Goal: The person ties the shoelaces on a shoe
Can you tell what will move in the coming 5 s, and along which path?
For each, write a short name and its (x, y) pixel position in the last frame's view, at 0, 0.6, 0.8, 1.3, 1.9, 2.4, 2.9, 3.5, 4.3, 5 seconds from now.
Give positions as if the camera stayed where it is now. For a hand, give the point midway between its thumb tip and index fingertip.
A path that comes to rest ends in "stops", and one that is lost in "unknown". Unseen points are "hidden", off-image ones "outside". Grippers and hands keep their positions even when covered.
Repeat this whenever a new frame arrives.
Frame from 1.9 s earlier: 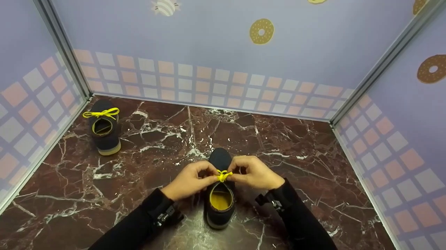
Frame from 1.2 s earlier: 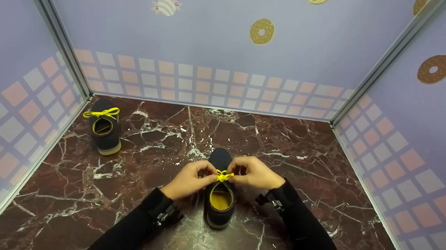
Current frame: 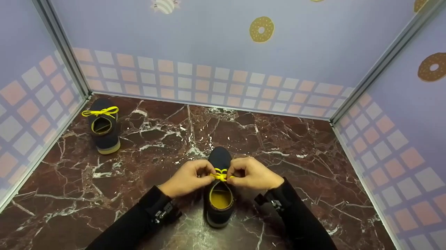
right hand: (227, 178) (230, 179) (231, 180) (233, 180) (230, 180) (227, 176) (233, 175) (237, 176) (231, 171) (225, 182)

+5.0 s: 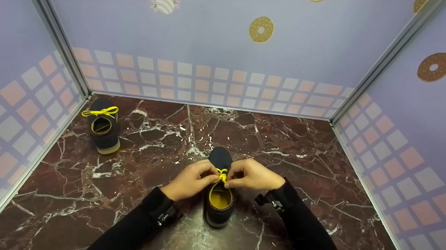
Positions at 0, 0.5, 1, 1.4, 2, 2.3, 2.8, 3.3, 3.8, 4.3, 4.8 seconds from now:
right hand: (225, 182) (227, 182) (230, 182) (232, 182) (234, 181) stops

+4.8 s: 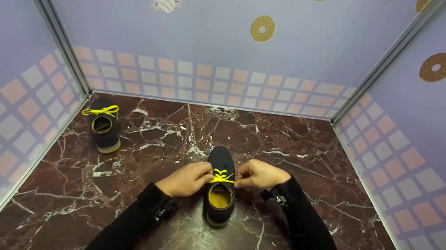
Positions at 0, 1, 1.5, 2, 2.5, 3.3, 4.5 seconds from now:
dark sneaker with yellow laces: (220, 186) (220, 186) (220, 186) (220, 186) (220, 187) (219, 185) (167, 135)
left hand: (209, 175) (209, 164) (206, 169) (206, 187) (208, 190) (205, 180) (152, 135)
right hand: (236, 183) (235, 171) (236, 175) (232, 188) (232, 190) (232, 184) (174, 138)

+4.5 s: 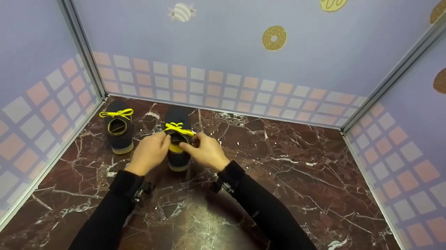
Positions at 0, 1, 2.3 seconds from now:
dark sneaker with yellow laces: (178, 138) (159, 130) (148, 126)
left hand: (164, 139) (145, 128) (139, 124)
right hand: (185, 142) (166, 130) (158, 133)

